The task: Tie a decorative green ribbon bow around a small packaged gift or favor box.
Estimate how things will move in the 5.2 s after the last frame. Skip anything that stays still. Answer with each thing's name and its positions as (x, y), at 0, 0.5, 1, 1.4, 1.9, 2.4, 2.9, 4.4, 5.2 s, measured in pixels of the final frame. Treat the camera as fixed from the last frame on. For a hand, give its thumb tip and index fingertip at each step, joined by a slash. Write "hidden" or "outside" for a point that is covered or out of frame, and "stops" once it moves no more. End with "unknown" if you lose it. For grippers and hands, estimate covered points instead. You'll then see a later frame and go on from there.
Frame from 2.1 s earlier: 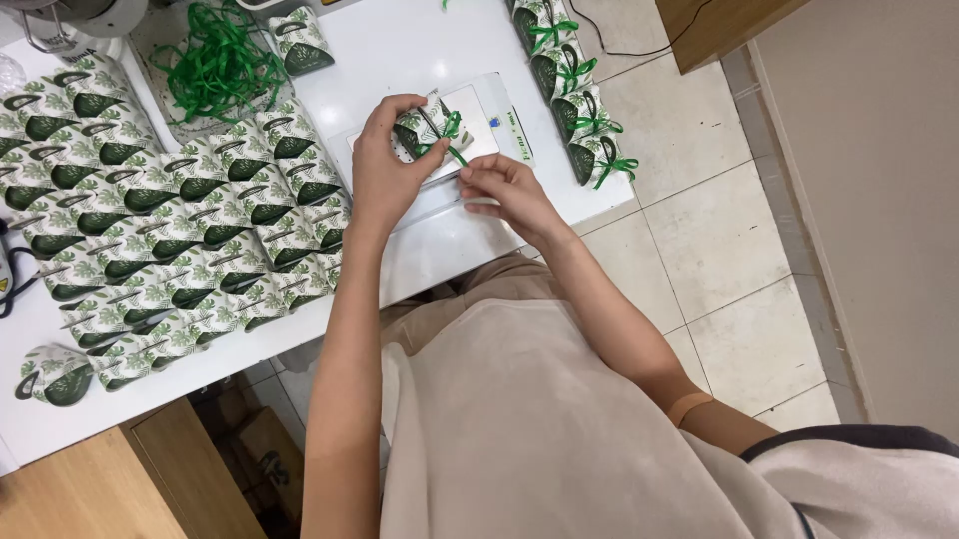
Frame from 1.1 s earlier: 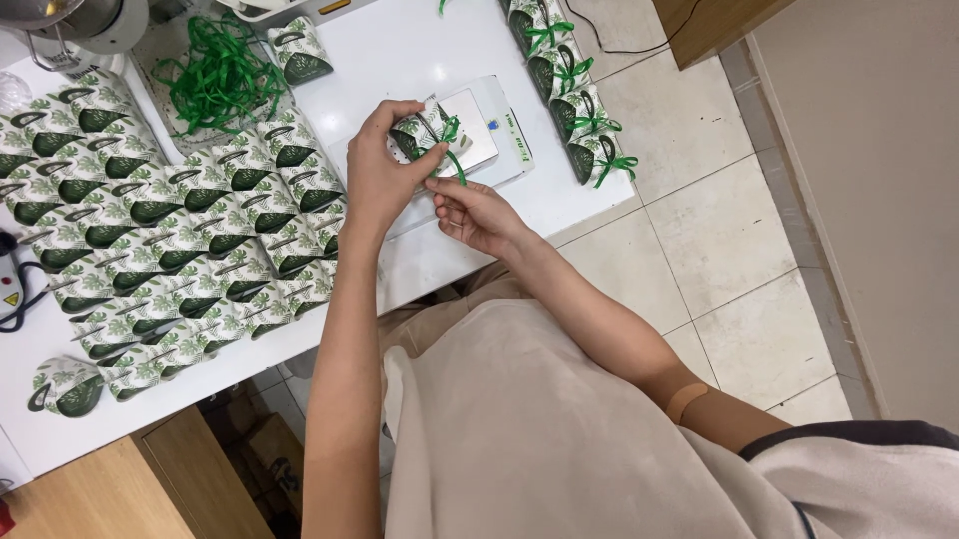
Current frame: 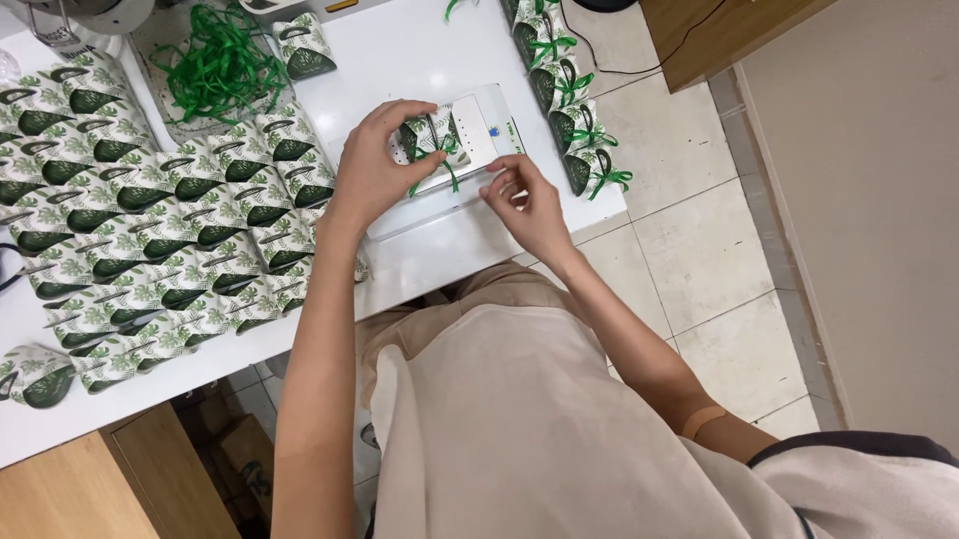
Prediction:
left hand: (440, 160)/(432, 111) (420, 173)/(414, 125) (449, 160)/(431, 118) (452, 161)/(446, 113) (451, 155)/(444, 112) (433, 183)/(411, 156) (426, 153)/(418, 153) (450, 148)/(418, 103) (461, 175)/(399, 93)
right hand: (484, 191)/(491, 170) (461, 164)/(451, 127) (460, 162)/(460, 151) (469, 153)/(469, 146) (472, 145)/(469, 140) (472, 141)/(471, 137) (471, 145)/(468, 139) (474, 175)/(481, 167) (485, 140)/(494, 128)

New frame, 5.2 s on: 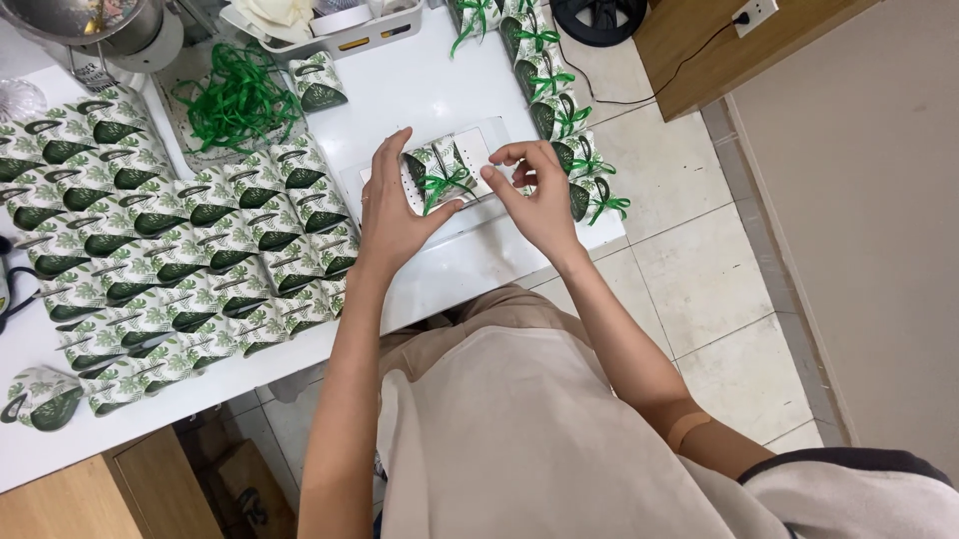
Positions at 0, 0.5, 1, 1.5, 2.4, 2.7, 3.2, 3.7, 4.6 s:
leaf-patterned favor box: (439, 171) (436, 165) (503, 28) (464, 24) (491, 43) (495, 50) (493, 31) (493, 29) (470, 7)
green ribbon: (445, 184) (453, 178) (513, 39) (470, 37) (497, 55) (502, 62) (499, 45) (500, 42) (476, 13)
left hand: (462, 205)/(405, 129) (471, 201)/(407, 133) (462, 198)/(409, 145) (454, 199)/(414, 149) (452, 193)/(421, 149) (451, 194)/(419, 151) (450, 199)/(420, 155) (448, 203)/(419, 160) (359, 171)/(346, 156)
right hand: (486, 173)/(494, 162) (450, 154)/(462, 156) (523, 9)/(533, 17) (481, 7)/(489, 16) (504, 27)/(512, 33) (509, 37)/(517, 40) (507, 21)/(516, 24) (510, 15)/(517, 22) (424, 56)/(417, 42)

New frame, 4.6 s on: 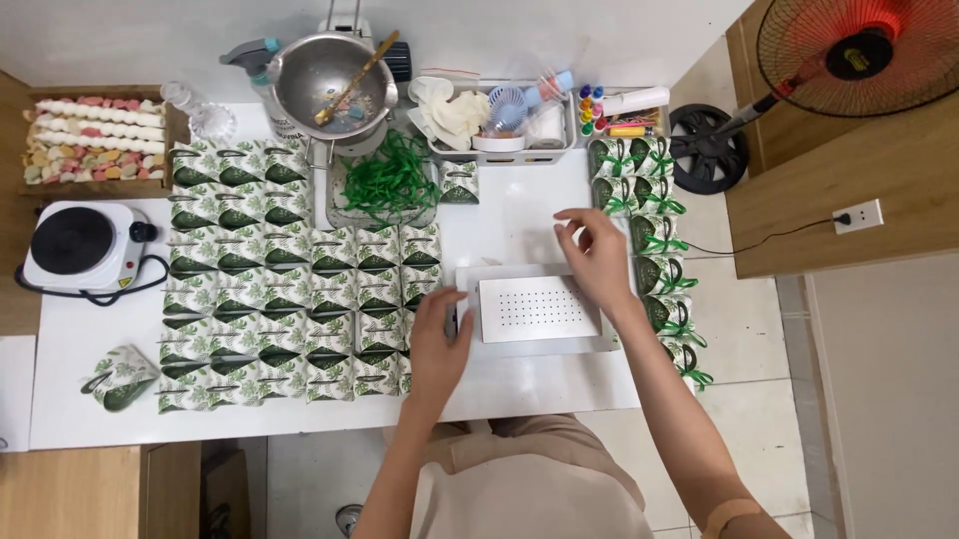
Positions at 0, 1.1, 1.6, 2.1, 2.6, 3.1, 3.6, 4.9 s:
leaf-patterned favor box: (458, 183) (458, 183) (458, 183) (458, 183) (458, 183) (458, 183) (458, 177) (531, 294)
green ribbon: hidden (413, 176) (507, 307) (549, 313) (566, 326) (533, 278) (541, 285) (568, 289)
left hand: (468, 314)/(461, 296) (424, 170)/(423, 168) (528, 312)/(527, 308) (523, 368)/(527, 381) (526, 372)/(532, 389) (474, 237)/(468, 215) (443, 177)/(449, 165) (531, 300)/(513, 258)
right hand: (559, 231)/(557, 217) (514, 253)/(508, 250) (567, 270)/(523, 287) (567, 284)/(551, 293) (583, 274)/(561, 275) (540, 282)/(528, 281) (548, 284)/(535, 288) (553, 282)/(552, 273)

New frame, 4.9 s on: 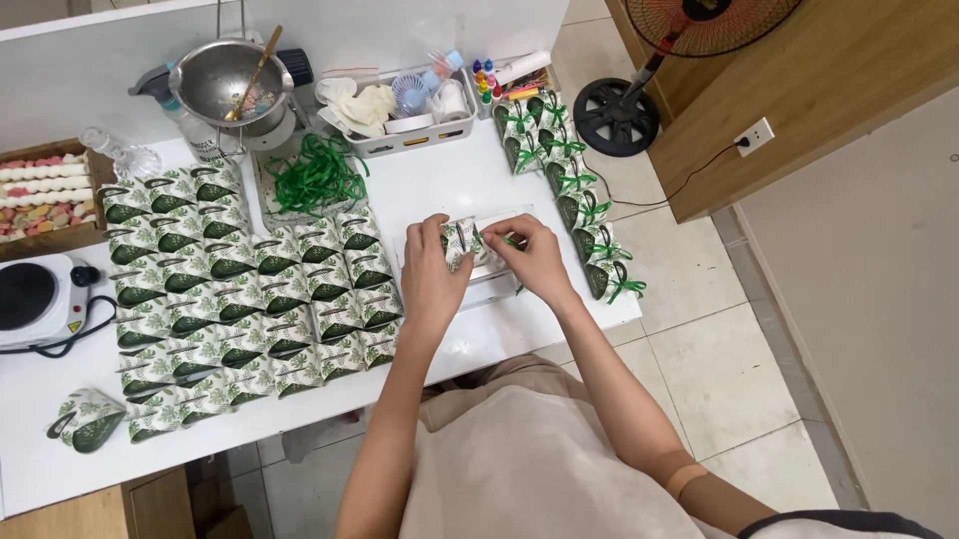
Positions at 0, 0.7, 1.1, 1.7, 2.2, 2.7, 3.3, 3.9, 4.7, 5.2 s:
green ribbon: (502, 243) (478, 244) (461, 243) (463, 258) (464, 266) (465, 265) (462, 261) (469, 270) (478, 267) (468, 276)
left hand: (469, 256)/(444, 221) (458, 248)/(454, 242) (429, 249)/(426, 251) (399, 295)/(403, 305) (484, 292)/(484, 276) (472, 286)/(473, 272) (483, 295)/(482, 277) (487, 306)/(488, 292) (482, 285)/(479, 284) (474, 310)/(469, 303)
right hand: (487, 238)/(485, 232) (472, 249)/(468, 241) (484, 250)/(482, 241) (505, 269)/(494, 259) (498, 293)/(493, 281) (487, 297)/(486, 262) (493, 292)/(494, 280) (493, 270)/(491, 268) (496, 288)/(500, 293) (505, 278)/(503, 275)

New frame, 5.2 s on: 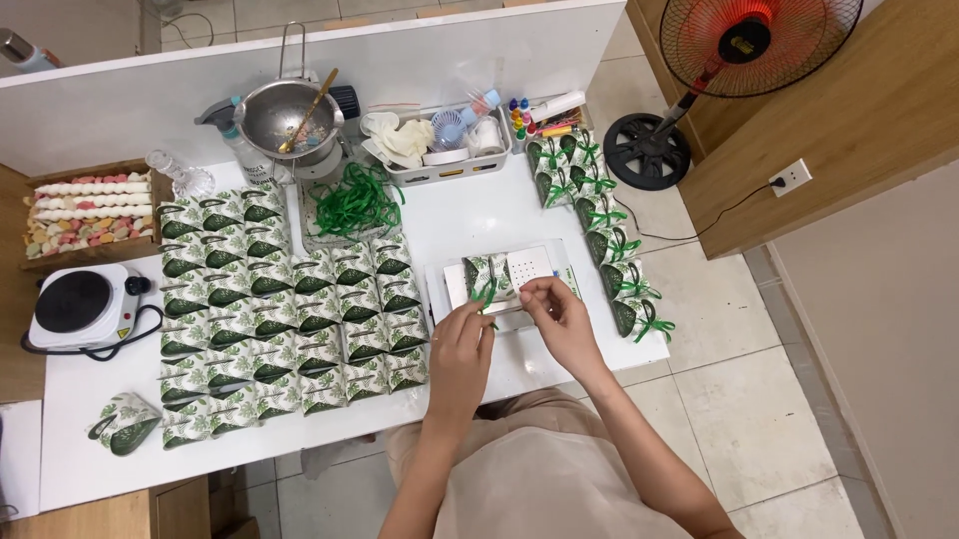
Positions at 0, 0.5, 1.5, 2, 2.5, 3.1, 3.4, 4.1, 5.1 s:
leaf-patterned favor box: (487, 277) (487, 277) (487, 277) (487, 277) (487, 277) (476, 258) stops
green ribbon: (489, 293) (491, 295) (489, 282) (492, 283) (490, 274) (483, 270) (489, 266) (486, 264) (486, 274)
left hand: (493, 328)/(488, 320) (498, 341)/(496, 332) (438, 296)/(433, 300) (432, 297)/(427, 302) (480, 295)/(455, 266) (482, 281)/(463, 268) (472, 286)/(456, 270) (473, 284)/(463, 282) (474, 284)/(470, 287)
right hand: (525, 298)/(522, 294) (498, 321)/(494, 305) (531, 275)/(533, 276) (541, 271)/(544, 274) (522, 284)/(529, 264) (502, 259)/(499, 249) (496, 268)/(497, 255) (503, 268)/(508, 257) (495, 278)/(500, 263)

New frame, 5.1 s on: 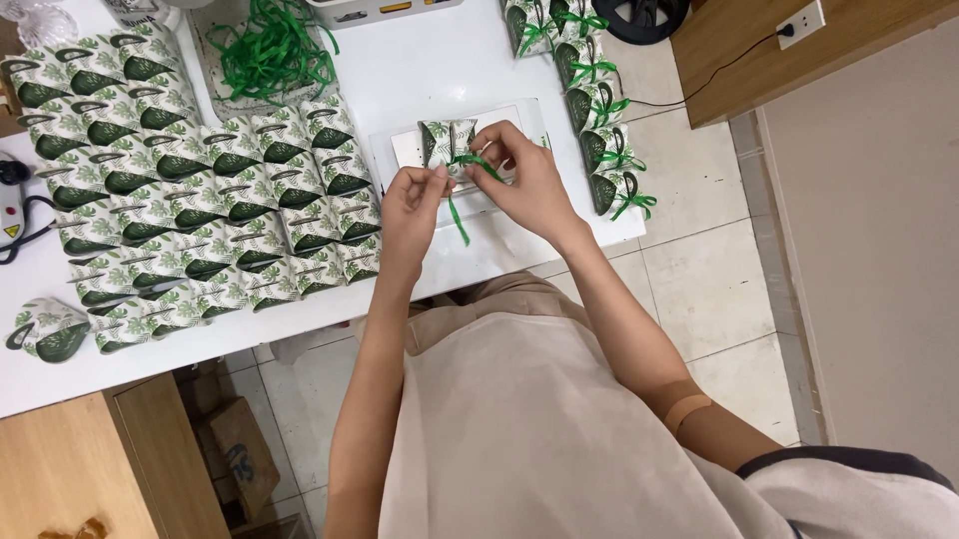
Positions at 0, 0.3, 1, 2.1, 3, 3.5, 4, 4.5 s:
leaf-patterned favor box: (448, 147) (448, 147) (448, 147) (448, 147) (468, 156) (473, 156) (471, 157) (468, 149)
green ribbon: (460, 165) (461, 168) (467, 163) (475, 164) (465, 183) (469, 183) (468, 184) (479, 171)
left hand: (446, 177)/(441, 181) (448, 187)/(445, 175) (447, 165)/(451, 172) (467, 172)/(467, 155) (476, 183)/(477, 169) (474, 187)/(476, 177) (475, 187)/(477, 177) (479, 163)/(474, 155)
right hand: (471, 170)/(477, 151) (485, 177)/(476, 167) (478, 172)/(478, 143) (486, 165)/(483, 154) (482, 186)/(479, 173) (488, 173)/(483, 172) (482, 170)/(480, 168) (485, 151)/(485, 156)

